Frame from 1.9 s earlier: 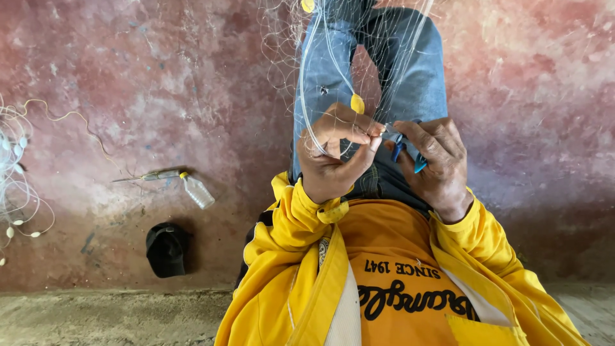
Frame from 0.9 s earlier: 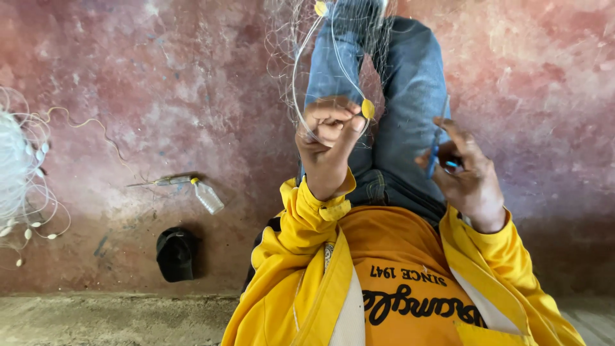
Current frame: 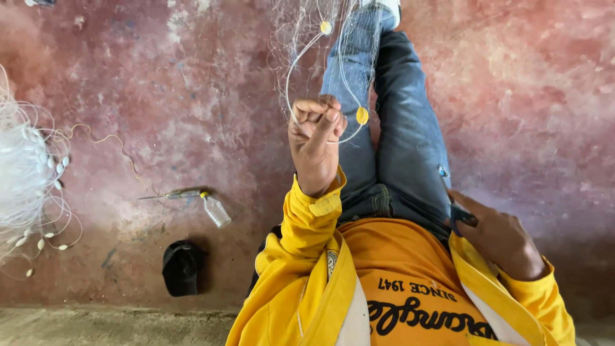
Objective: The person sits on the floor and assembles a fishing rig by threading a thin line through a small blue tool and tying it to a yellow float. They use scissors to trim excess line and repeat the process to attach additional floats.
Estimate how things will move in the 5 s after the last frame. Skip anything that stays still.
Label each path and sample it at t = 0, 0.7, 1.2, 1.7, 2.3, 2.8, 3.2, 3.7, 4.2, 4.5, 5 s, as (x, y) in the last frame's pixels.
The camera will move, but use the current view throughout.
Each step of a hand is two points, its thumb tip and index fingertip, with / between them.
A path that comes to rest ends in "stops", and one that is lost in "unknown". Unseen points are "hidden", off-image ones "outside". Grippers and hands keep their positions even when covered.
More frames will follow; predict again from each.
fishing net with white line and yellow floats: (325, 69) (326, 70) (343, 70) (339, 75) (345, 80) (345, 77) (363, 84) (342, 75) (327, 72) (328, 68) (332, 70)
blue netting needle: hidden hidden hidden hidden hidden (449, 193) (443, 199) (436, 207) (447, 212) (451, 211) (453, 186)
left hand: (332, 114)/(324, 114) (325, 111)/(319, 110) (338, 100)/(341, 101) (333, 102)/(335, 100) (335, 118)/(343, 115) (346, 129)/(353, 110) (368, 134)/(378, 113) (344, 117)/(350, 111) (318, 114)/(323, 110) (322, 116)/(326, 112) (337, 118)/(343, 116)
right hand: (449, 221)/(446, 187) (436, 196)/(440, 168) (440, 199)/(439, 164) (439, 192)/(440, 165) (433, 183)/(441, 170) (440, 177)/(441, 176) (442, 189)/(443, 177) (441, 205)/(438, 175) (447, 196)/(441, 183) (442, 190)/(440, 187) (443, 168)/(446, 164)

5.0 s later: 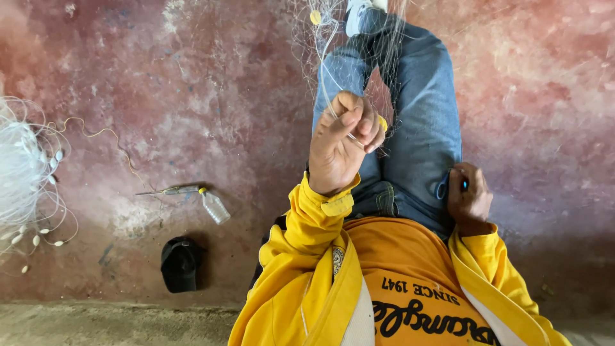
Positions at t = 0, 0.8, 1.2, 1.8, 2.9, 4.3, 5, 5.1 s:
fishing net with white line and yellow floats: (351, 65) outside outside outside (413, 3) (392, 18) (398, 11) (401, 10)
blue netting needle: (464, 185) (452, 9) (410, 31) (443, 51) (493, 86) (476, 112) (523, 89) (583, 77)
left hand: (354, 117)/(360, 115) (335, 61)/(339, 61) (325, 45)/(332, 45) (352, 50)/(354, 48) (396, 61)/(401, 57) (388, 69)/(387, 71) (387, 66)/(398, 63) (400, 77)/(415, 63)
right hand: (454, 167)/(457, 163) (404, 6)/outside (371, 29)/(370, 8) (401, 50)/(403, 15) (447, 85)/(457, 46) (437, 108)/(435, 99) (505, 88)/(485, 65) (558, 71)/(547, 46)

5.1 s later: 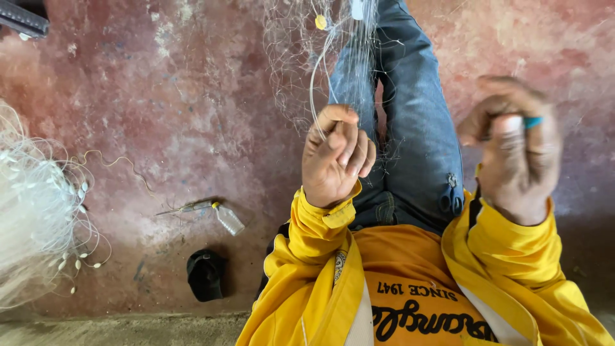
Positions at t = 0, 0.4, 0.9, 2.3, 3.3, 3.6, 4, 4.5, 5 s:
fishing net with white line and yellow floats: (332, 72) (337, 68) (347, 67) (360, 69) (363, 55) (358, 48) (338, 54) (331, 51) (325, 51)
blue netting needle: (531, 122) (438, 144) (390, 130) (402, 131) (415, 116) (513, 103) (542, 95) (526, 121) (526, 160)
left hand: (342, 136)/(355, 121) (364, 144)/(368, 141) (371, 151)/(370, 152) (379, 150)/(381, 158) (415, 128)/(406, 114) (397, 110)/(408, 106) (362, 112)/(375, 114) (374, 115)/(368, 72) (368, 111)/(370, 97)
right hand: (506, 115)/(491, 89) (445, 150)/(429, 131) (403, 130)/(401, 119) (418, 133)/(415, 120) (404, 127)/(410, 102) (525, 108)/(534, 91) (530, 109)/(521, 92) (506, 136)/(503, 128) (496, 174)/(496, 167)

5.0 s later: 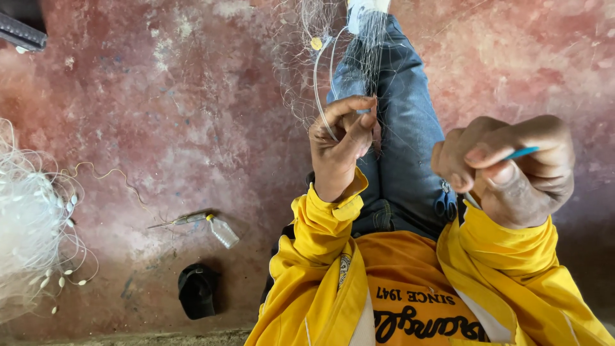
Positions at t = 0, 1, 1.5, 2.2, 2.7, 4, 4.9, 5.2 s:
fishing net with white line and yellow floats: (332, 62) (318, 69) (315, 71) (320, 77) (328, 75) (315, 81) (302, 84) (301, 87)
blue netting needle: (517, 154) (394, 136) (404, 136) (464, 137) (405, 166) (507, 227) (418, 142) (438, 136)
left hand: (371, 117)/(372, 104) (351, 128)/(353, 127) (346, 128)/(348, 126) (361, 131)/(349, 129) (360, 141)/(352, 134) (345, 133)/(332, 125) (345, 137)/(330, 137) (344, 131)/(327, 132)
right hand: (491, 168)/(490, 161) (368, 115)/(364, 111) (371, 144)/(374, 141) (420, 123)/(417, 112) (381, 159)/(361, 160) (423, 226)/(431, 218) (384, 117)/(383, 114) (396, 132)/(395, 130)

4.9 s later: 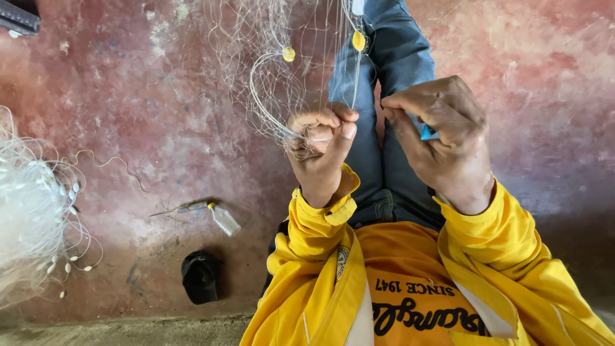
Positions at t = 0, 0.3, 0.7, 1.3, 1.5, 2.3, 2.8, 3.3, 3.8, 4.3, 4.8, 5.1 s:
fishing net with white line and yellow floats: (303, 69) (302, 72) (300, 72) (303, 77) (302, 79) (305, 77) (298, 76) (295, 79) (302, 76) (322, 75) (329, 54) (328, 56)
blue netting needle: (426, 132) (448, 126) (430, 120) (409, 124) (407, 126) (401, 135) (412, 166) (398, 253) (400, 267) (445, 143) (428, 107) (430, 98)
left hand: (349, 126)/(332, 126) (348, 120)/(330, 120) (349, 119)/(332, 117) (350, 125)/(333, 125) (351, 124)/(337, 124) (357, 123)/(342, 124) (345, 112)/(330, 115) (339, 110)/(309, 144) (340, 111)/(313, 144) (343, 125)/(347, 119) (352, 129)/(354, 123) (348, 127)/(347, 124)
right hand: (390, 105)/(390, 101) (403, 121)/(402, 118) (396, 118)/(433, 145) (371, 120)/(373, 118) (375, 118)/(374, 116) (373, 115)/(372, 115) (374, 164)/(376, 140) (365, 248)/(354, 234) (368, 263)/(350, 251) (402, 137)/(397, 136) (386, 107)/(386, 111) (395, 109)/(388, 70)

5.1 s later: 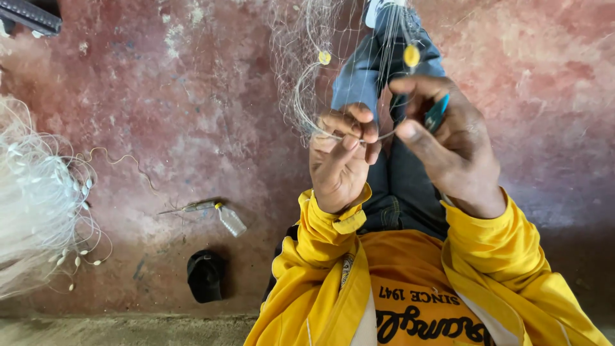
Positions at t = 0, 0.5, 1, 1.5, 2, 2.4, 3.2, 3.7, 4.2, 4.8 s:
fishing net with white line and yellow floats: (338, 69) (346, 70) (346, 70) (353, 69) (365, 57) (364, 53) (354, 62) stops
blue netting needle: (437, 113) (408, 127) (392, 138) (394, 140) (439, 128) (510, 114) (436, 168) (502, 173) (520, 154) (491, 146)
left hand: (355, 138)/(355, 136) (380, 149)/(378, 156) (372, 145)/(364, 123) (377, 140)/(368, 117) (411, 123)/(391, 91) (398, 113)/(387, 93) (385, 109)/(376, 95) (390, 115)/(383, 97) (378, 109)/(366, 90) (376, 117)/(349, 154)
right hand: (402, 123)/(397, 85) (415, 134)/(405, 119) (399, 141)/(401, 128) (401, 142)/(405, 131) (459, 141)/(453, 138) outside/(607, 119) (392, 154)/(389, 152) (466, 185)/(475, 181) (475, 163)/(494, 156) (439, 131)/(454, 121)

